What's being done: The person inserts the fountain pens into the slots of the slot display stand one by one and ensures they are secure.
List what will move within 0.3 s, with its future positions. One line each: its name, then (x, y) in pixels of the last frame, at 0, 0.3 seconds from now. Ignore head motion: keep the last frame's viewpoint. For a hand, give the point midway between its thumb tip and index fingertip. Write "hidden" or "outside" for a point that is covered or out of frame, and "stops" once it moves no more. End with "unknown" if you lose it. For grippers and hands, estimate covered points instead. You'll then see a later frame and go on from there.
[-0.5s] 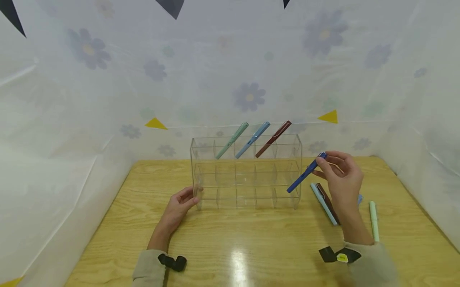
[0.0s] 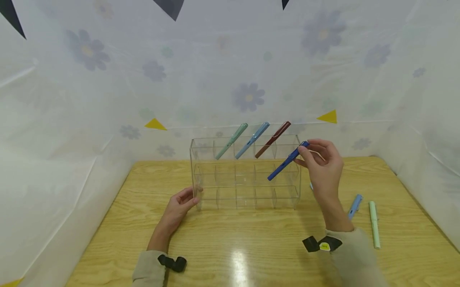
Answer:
dark blue fountain pen: (288, 161) (276, 153)
right hand: (306, 146) (294, 138)

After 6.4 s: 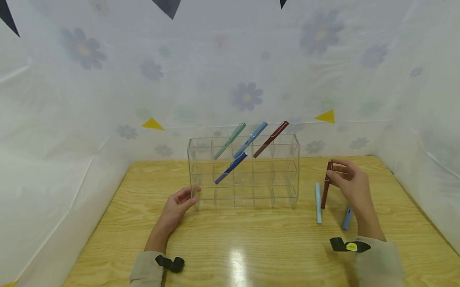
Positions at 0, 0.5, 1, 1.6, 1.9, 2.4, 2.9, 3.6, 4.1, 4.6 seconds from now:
maroon fountain pen: (326, 185) (320, 175) (304, 173) (282, 154) (272, 153) (257, 161) (251, 168) stops
right hand: (330, 166) (331, 158) (316, 155) (298, 141) (287, 140) (272, 149) (264, 154) (267, 155) (282, 157) (312, 156)

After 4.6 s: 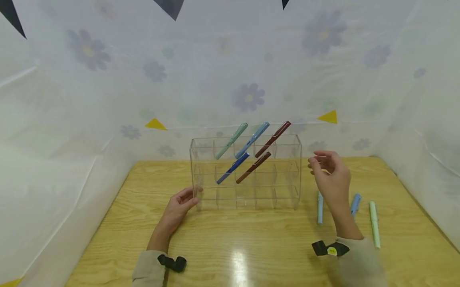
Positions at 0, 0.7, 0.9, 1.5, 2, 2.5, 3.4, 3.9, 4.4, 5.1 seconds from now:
pale blue fountain pen: (321, 205) (321, 205) (321, 205) (320, 204) (323, 205) (325, 193) (328, 180) (321, 170) (304, 161) (280, 160)
right hand: (314, 157) (326, 170) (324, 175) (321, 187) (322, 186) (332, 171) (335, 157) (335, 152) (327, 149) (300, 149)

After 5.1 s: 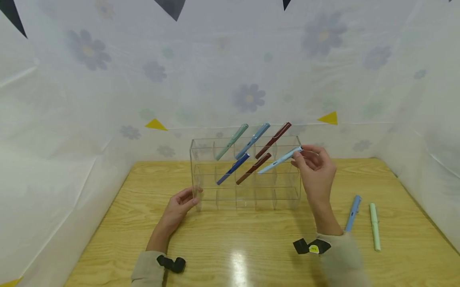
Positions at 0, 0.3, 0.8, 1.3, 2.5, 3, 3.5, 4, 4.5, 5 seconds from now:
pale blue fountain pen: (280, 160) (275, 164) stops
right hand: (300, 150) (292, 153) (287, 154) (289, 155) (302, 157) (331, 165) (352, 170) (363, 185) (358, 193) (353, 196)

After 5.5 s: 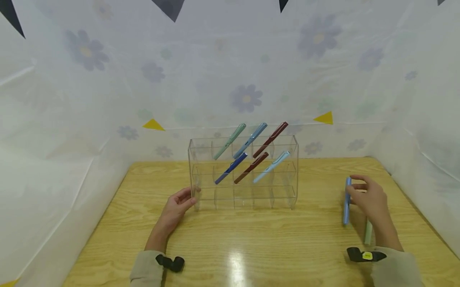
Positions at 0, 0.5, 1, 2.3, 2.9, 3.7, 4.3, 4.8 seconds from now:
medium blue fountain pen: (347, 202) (344, 191) (337, 189) (286, 169) (260, 172) (237, 186) (231, 193) (232, 193)
right hand: (350, 181) (346, 171) (337, 168) (300, 152) (276, 160) (248, 175) (243, 181) (246, 182)

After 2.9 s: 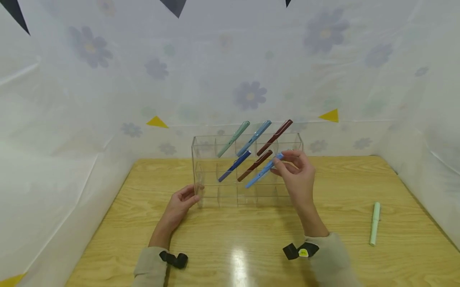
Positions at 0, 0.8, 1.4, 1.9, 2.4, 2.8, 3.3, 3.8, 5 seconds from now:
medium blue fountain pen: (264, 171) (241, 184) (234, 191) stops
right hand: (280, 158) (252, 174) (246, 179) (249, 181) (255, 179) (284, 179) (316, 186) (351, 196) (378, 205)

